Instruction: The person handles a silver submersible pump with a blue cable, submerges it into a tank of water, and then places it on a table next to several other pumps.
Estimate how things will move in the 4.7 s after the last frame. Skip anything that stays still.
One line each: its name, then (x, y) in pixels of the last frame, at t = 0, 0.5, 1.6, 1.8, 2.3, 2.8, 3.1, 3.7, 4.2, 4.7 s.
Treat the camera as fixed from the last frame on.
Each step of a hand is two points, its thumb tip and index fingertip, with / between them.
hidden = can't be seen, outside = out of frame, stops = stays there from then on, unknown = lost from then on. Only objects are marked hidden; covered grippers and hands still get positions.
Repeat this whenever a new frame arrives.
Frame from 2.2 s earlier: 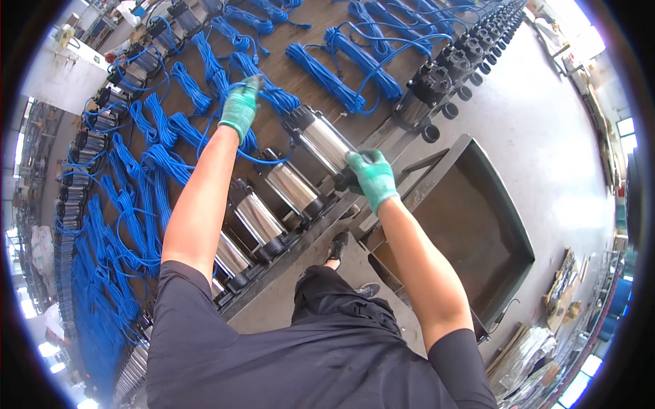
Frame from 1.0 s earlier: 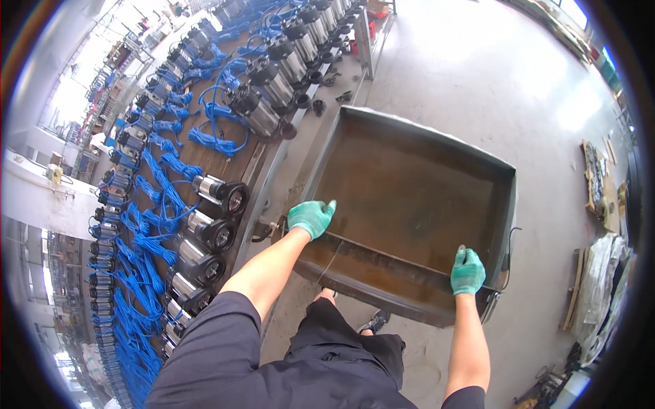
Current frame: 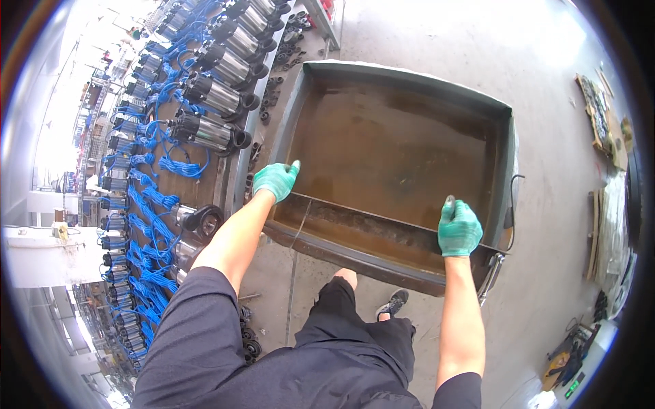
silver submersible pump with blue cable: (208, 131) (208, 131) (208, 131) (208, 131) (208, 131) (208, 131) (208, 131) (204, 140) (318, 77) (373, 64)
gray metal water tank cart: (394, 172) (391, 133) (392, 72) (395, 68) (397, 62) (402, 65) (401, 54) stops
left hand: (298, 162)/(289, 173) (306, 121)/(298, 136) (325, 51)/(316, 65) (329, 48)/(321, 63) (328, 48)/(322, 61) (334, 52)/(327, 64) (296, 47)/(295, 49) (163, 129)/(179, 133) (250, 35)/(265, 40) (313, 47)/(319, 56)
right hand: (451, 197)/(454, 210) (460, 130)/(465, 145) (459, 48)/(469, 58) (461, 48)/(469, 59) (454, 47)/(460, 59) (455, 56)/(463, 65) (459, 49)/(460, 59) (442, 120)/(442, 134) (363, 88)/(362, 93) (429, 64)/(428, 57)

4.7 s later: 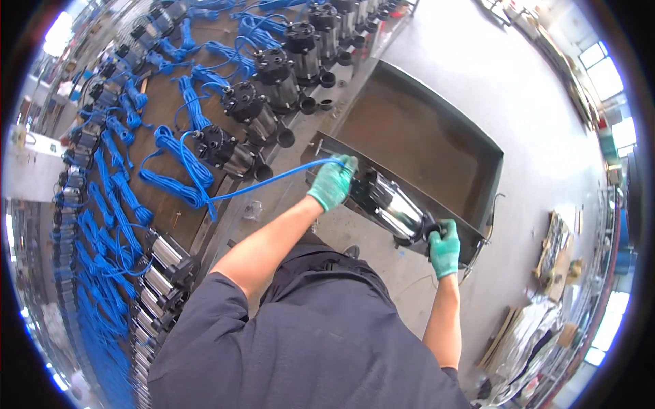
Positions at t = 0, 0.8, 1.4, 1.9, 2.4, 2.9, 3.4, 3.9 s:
silver submersible pump with blue cable: (394, 208) (390, 202) (384, 197) stops
straight metal tube fitting: hidden hidden (480, 252) (469, 255) (433, 231) (426, 226) (425, 226) (419, 224)
left hand: (356, 160)/(354, 167) (285, 170)/(283, 159) (281, 187)/(277, 176) (352, 186)/(337, 166) (354, 186)/(339, 167) (352, 188)/(336, 171) stops
right hand: (435, 232)/(437, 225) (424, 212)/(435, 208) (434, 225)/(441, 223) (458, 259)/(463, 267) (428, 238)/(430, 234) (420, 229)/(421, 224) (425, 223)/(417, 220) (425, 214)/(415, 228)

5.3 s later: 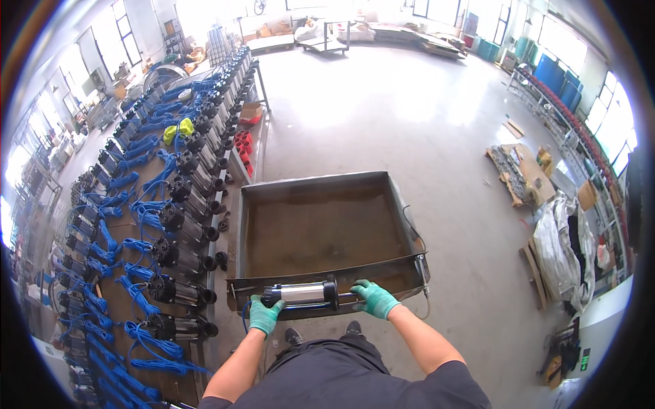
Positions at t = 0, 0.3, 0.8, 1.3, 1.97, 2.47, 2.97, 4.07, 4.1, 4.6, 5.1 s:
silver submersible pump with blue cable: (302, 294) (302, 293) (300, 296) (299, 292) (301, 292) (300, 294) (301, 294) (311, 294) (311, 294) (313, 294) (317, 293)
air hose with metal nozzle: (424, 276) (424, 276) (424, 276) (421, 271) (404, 283) (375, 303) (374, 303) (426, 273) (425, 272) stops
left hand: (284, 302)/(266, 297) (284, 301)/(266, 295) (282, 304)/(263, 297) (277, 299)/(261, 295) (279, 301)/(260, 296) (279, 302)/(260, 296) (280, 302)/(261, 297) (265, 300)/(252, 290) (256, 298)/(245, 287) (242, 299)/(243, 291) (236, 293)/(240, 292)
right hand: (356, 297)/(356, 286) (352, 287)/(352, 292) (351, 292)/(352, 292) (412, 280)/(422, 274) (392, 269)/(394, 270) (371, 285)/(366, 288) (369, 284)/(365, 289) (425, 252)/(433, 248) (424, 251)/(432, 246) (330, 271)/(334, 264) (336, 270)/(337, 267)

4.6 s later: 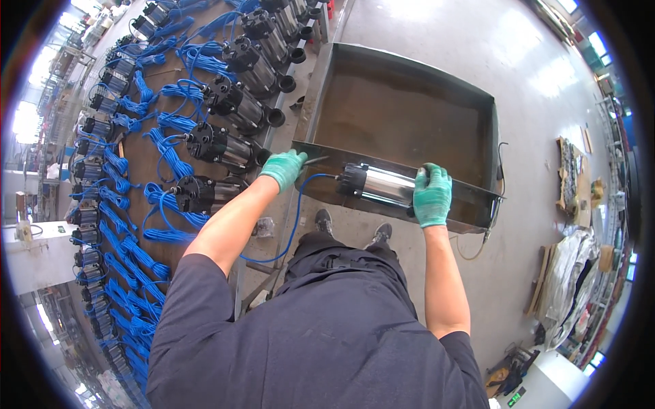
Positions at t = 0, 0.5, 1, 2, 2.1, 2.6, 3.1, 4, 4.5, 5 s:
T-handled metal tube fitting: (315, 160) (314, 168) (323, 174) stops
left hand: (298, 169)/(300, 159) (298, 161)/(302, 161) (311, 164)/(311, 174) (315, 173)/(323, 165) (318, 174)/(325, 161) (317, 175)/(321, 159) (315, 180)/(319, 173) (315, 157)/(307, 168) (318, 181)/(309, 176) (318, 180)/(303, 170)

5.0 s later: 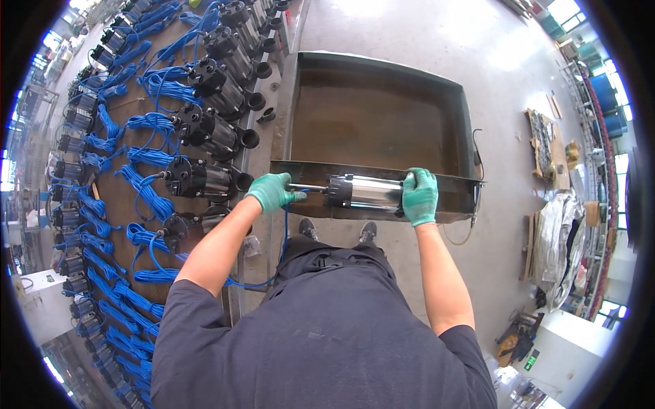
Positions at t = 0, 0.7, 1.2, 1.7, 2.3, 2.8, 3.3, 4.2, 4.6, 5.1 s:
silver submersible pump with blue cable: (375, 193) (379, 192) (389, 193) (396, 192) (396, 192) (370, 193) (370, 192) (367, 194) (361, 192) (361, 192)
air hose with metal nozzle: (477, 202) (477, 202) (477, 202) (466, 202) (358, 181) (266, 197) (275, 189) (270, 190) (409, 191) (477, 201)
left hand: (302, 195)/(285, 187) (297, 192)/(291, 189) (289, 184)/(288, 165) (278, 202)/(270, 190) (366, 172)/(363, 162) (251, 171)/(262, 184) (273, 166)/(279, 183) (261, 170)/(271, 183) (394, 164)/(407, 176) (307, 224)/(302, 222)
right hand: (412, 174)/(410, 173) (409, 173)/(408, 172) (401, 174)/(403, 171) (463, 201)/(460, 208) (355, 221)/(356, 206) (391, 184)/(395, 175) (396, 180)/(397, 176) (393, 187)/(394, 175) (402, 238)/(404, 220) (476, 213)/(478, 213)

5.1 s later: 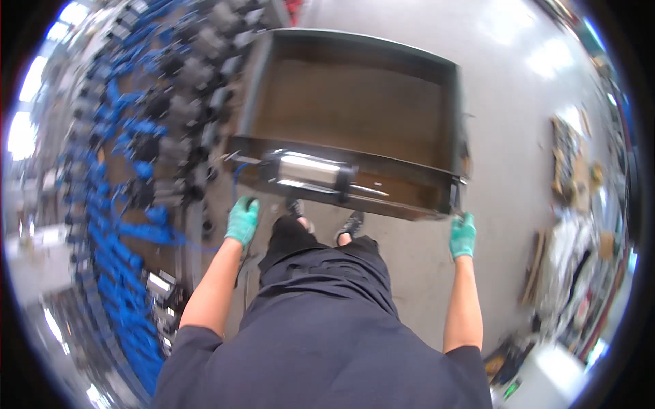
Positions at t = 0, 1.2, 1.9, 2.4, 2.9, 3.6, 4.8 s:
silver submersible pump with blue cable: (309, 172) (314, 164) (348, 124) (331, 123) stops
air hose with metal nozzle: (456, 202) hidden hidden hidden (460, 190) stops
left hand: (256, 201)/(254, 199) (243, 176)/(242, 158) (281, 128)/(276, 131) stops
right hand: (457, 216)/(460, 217) (381, 164)/(373, 164) (374, 121)/(377, 116) (361, 124)/(365, 113) (434, 147)/(436, 145) unknown

